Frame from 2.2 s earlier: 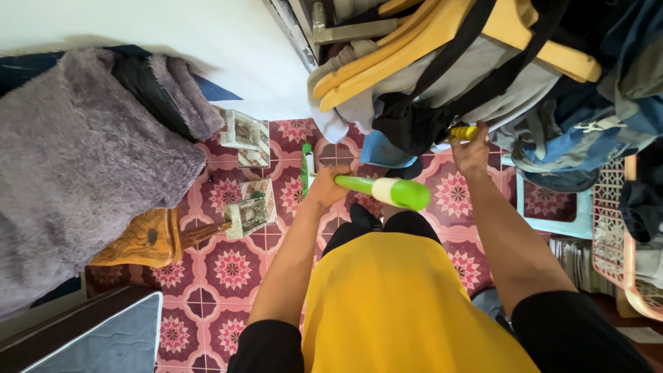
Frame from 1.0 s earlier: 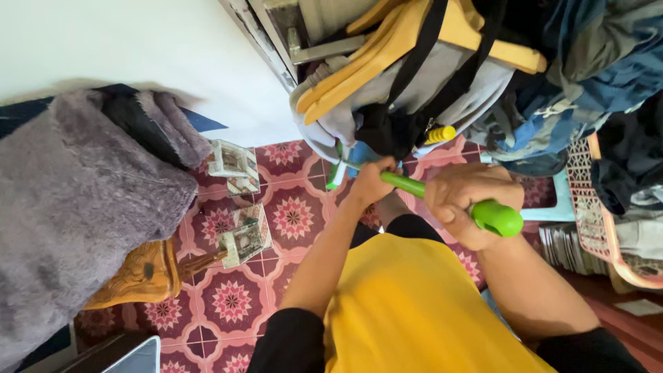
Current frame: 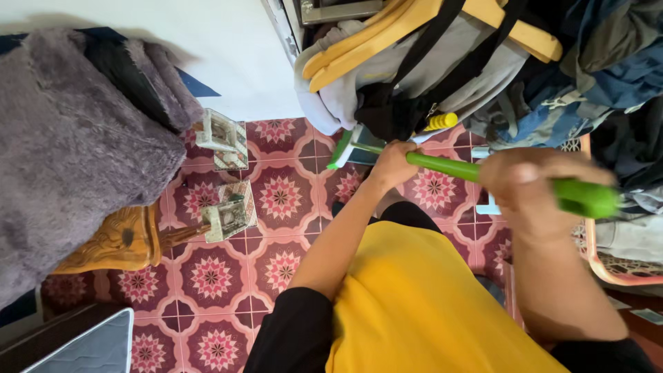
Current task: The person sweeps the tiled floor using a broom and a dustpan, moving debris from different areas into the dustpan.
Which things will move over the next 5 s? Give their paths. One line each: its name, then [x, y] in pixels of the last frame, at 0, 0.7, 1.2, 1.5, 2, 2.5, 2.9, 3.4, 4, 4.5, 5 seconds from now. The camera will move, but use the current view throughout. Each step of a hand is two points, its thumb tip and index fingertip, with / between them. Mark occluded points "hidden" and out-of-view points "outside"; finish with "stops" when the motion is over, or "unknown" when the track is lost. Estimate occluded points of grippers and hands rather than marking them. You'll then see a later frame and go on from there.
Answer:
green and white broom: [423, 161] [386, 153] [428, 160] [368, 158] [394, 156] [380, 162] [421, 165] [412, 165] [368, 162] [333, 156] [323, 165]
blue dustpan with yellow handle: [369, 148] [369, 148] [369, 148] [369, 148] [369, 148] [369, 148] [369, 148] [369, 148] [369, 148] [388, 140] [401, 137]
left hand: [421, 151]/[415, 157] [380, 149]/[380, 145] [430, 156]/[425, 158] [363, 155]/[366, 150] [397, 150]/[394, 151] [381, 152]/[379, 154] [424, 156]/[419, 158] [413, 165]/[415, 158] [364, 162]/[362, 161] [341, 163]/[338, 157] [346, 145]/[343, 155]
right hand: [521, 167]/[526, 197] [442, 151]/[451, 182] [555, 170]/[552, 179] [461, 142]/[474, 173] [456, 152]/[466, 185] [452, 168]/[466, 199] [511, 180]/[518, 207] [483, 181]/[499, 217] [419, 160]/[440, 167] [438, 128]/[442, 108] [451, 128]/[451, 119]

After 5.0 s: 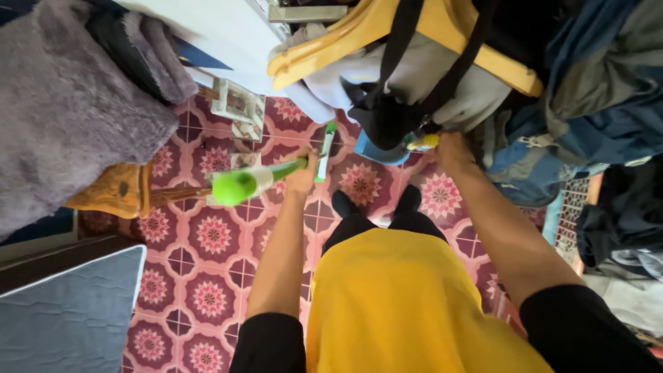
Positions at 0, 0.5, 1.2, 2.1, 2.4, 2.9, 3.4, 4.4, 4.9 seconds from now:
green and white broom: [291, 167] [321, 141] [344, 139] [412, 157] [436, 176] [453, 182] [431, 179] [468, 200] [431, 191]
blue dustpan with yellow handle: [384, 150] [406, 157] [398, 155] [416, 162] stops
left hand: [316, 152]/[314, 161] [342, 134]/[342, 138] [352, 142]/[349, 136] [409, 145]/[400, 149] [433, 160]/[426, 164] [450, 173]/[448, 170] [433, 168]/[429, 166] [464, 195]/[460, 189] [430, 175]/[422, 177]
right hand: [435, 150]/[438, 140] [439, 167]/[445, 155] [449, 151]/[453, 139] [459, 197]/[463, 159] [487, 193]/[505, 219] [546, 210]/[546, 246] [468, 207]/[469, 229] [522, 244]/[532, 270] [485, 225]/[499, 255]

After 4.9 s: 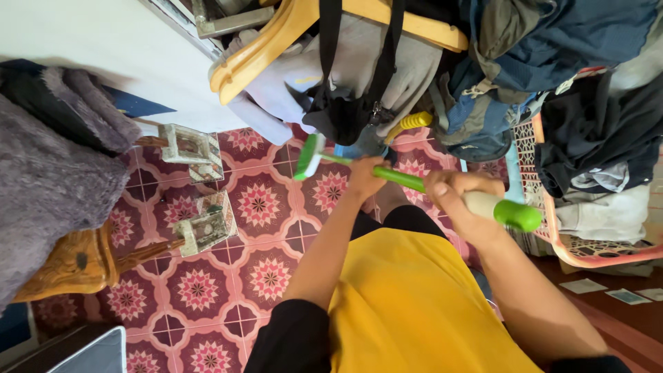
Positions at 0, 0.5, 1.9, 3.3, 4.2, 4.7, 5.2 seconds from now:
green and white broom: [390, 175] [417, 173] [283, 206] [242, 258] [250, 268] [240, 248] [252, 237]
blue dustpan with yellow handle: [365, 145] [365, 145] [367, 152] [346, 181] [372, 202] [375, 204] [378, 202]
left hand: [389, 163]/[383, 167] [406, 178]/[406, 167] [310, 178]/[307, 190] [273, 236]/[271, 244] [289, 249]/[292, 257] [278, 230]/[280, 238] [296, 225]/[294, 235]
right hand: [438, 185]/[460, 209] [496, 180]/[507, 207] [402, 154]/[405, 122] [393, 288]/[402, 276] [395, 286]/[406, 286] [393, 295]/[407, 285] [388, 291]/[401, 296]

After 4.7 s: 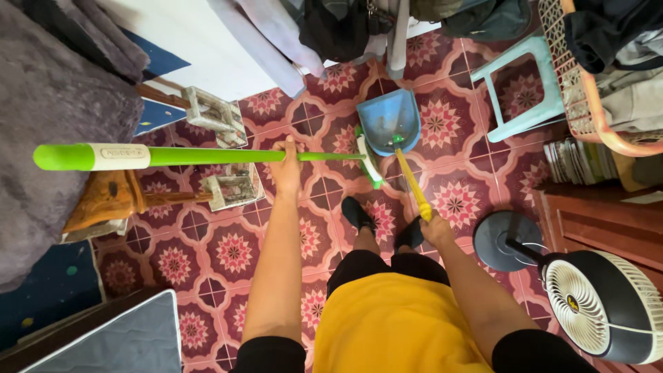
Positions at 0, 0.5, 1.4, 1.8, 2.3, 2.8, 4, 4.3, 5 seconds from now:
green and white broom: [252, 156] [263, 146] [264, 146] [261, 148] [266, 146] [271, 149] [281, 183] [283, 184] [208, 167]
blue dustpan with yellow handle: [391, 124] [394, 123] [379, 98] [386, 94] [385, 102] [383, 104] [388, 106] [385, 104] [380, 128]
left hand: [289, 138]/[291, 147] [306, 133]/[306, 144] [309, 130]/[309, 141] [310, 130]/[310, 142] [313, 134]/[312, 142] [313, 136]/[312, 147] [313, 154]/[314, 165] [315, 155]/[316, 167] [239, 143]/[249, 158]
right hand: [417, 216]/[431, 207] [411, 213]/[425, 219] [405, 189]/[416, 184] [407, 191]/[418, 184] [408, 201]/[419, 195] [410, 203]/[418, 194] [410, 206]/[421, 199] [409, 205]/[421, 212] [422, 184]/[428, 178]

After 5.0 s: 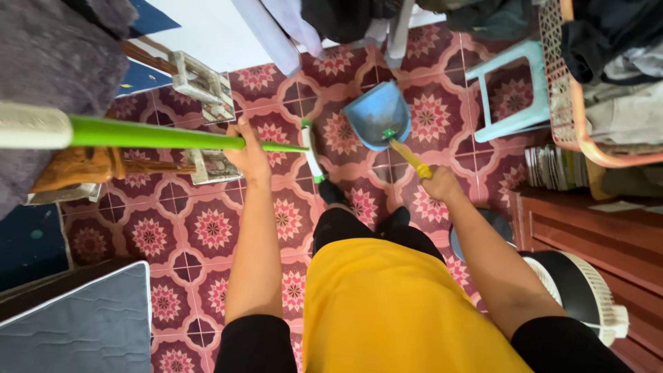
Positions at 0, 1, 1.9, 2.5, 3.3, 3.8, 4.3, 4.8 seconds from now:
green and white broom: [207, 141] [172, 184] [348, 132] [515, 43] [451, 13] [455, 55] [471, 38] [540, 31]
blue dustpan with yellow handle: [379, 118] [295, 107] [281, 103] stops
left hand: [241, 119]/[251, 136] [197, 153]/[202, 167] [340, 131]/[333, 136] [486, 56]/[471, 68] [438, 40]/[432, 44] [449, 88]/[447, 87] [457, 72]/[449, 74] [528, 42]/[505, 44]
right hand: [421, 178]/[426, 173] [285, 93]/[289, 78] [402, 85]/[360, 41] outside outside outside/[574, 19] outside [586, 39]/[608, 47]

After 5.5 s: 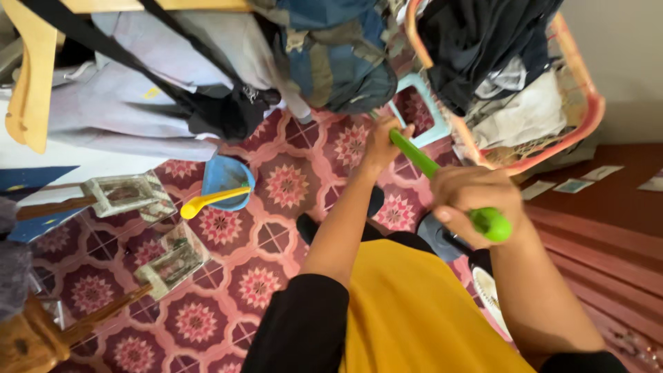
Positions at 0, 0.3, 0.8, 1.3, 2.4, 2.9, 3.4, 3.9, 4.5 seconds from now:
green and white broom: [407, 148] [374, 206] [327, 248] [365, 203] [382, 160] [376, 172] [365, 217] [375, 219] [312, 257]
blue dustpan with yellow handle: [228, 185] [228, 185] [228, 185] [228, 185] [228, 185] [219, 182] [243, 162] [248, 174] [243, 182]
left hand: [414, 127]/[398, 135] [385, 189]/[379, 191] [357, 220]/[351, 222] [353, 204]/[347, 204] [222, 225]/[193, 230] [191, 208]/[186, 206] [181, 215]/[182, 207] [174, 227]/[164, 224] [162, 224]/[160, 215]
right hand: [443, 203]/[467, 218] [407, 286]/[432, 293] [303, 330]/[325, 343] outside [347, 170]/[354, 162] [337, 168]/[348, 165] [332, 195]/[338, 192] [332, 199]/[343, 196] [278, 229]/[284, 228]

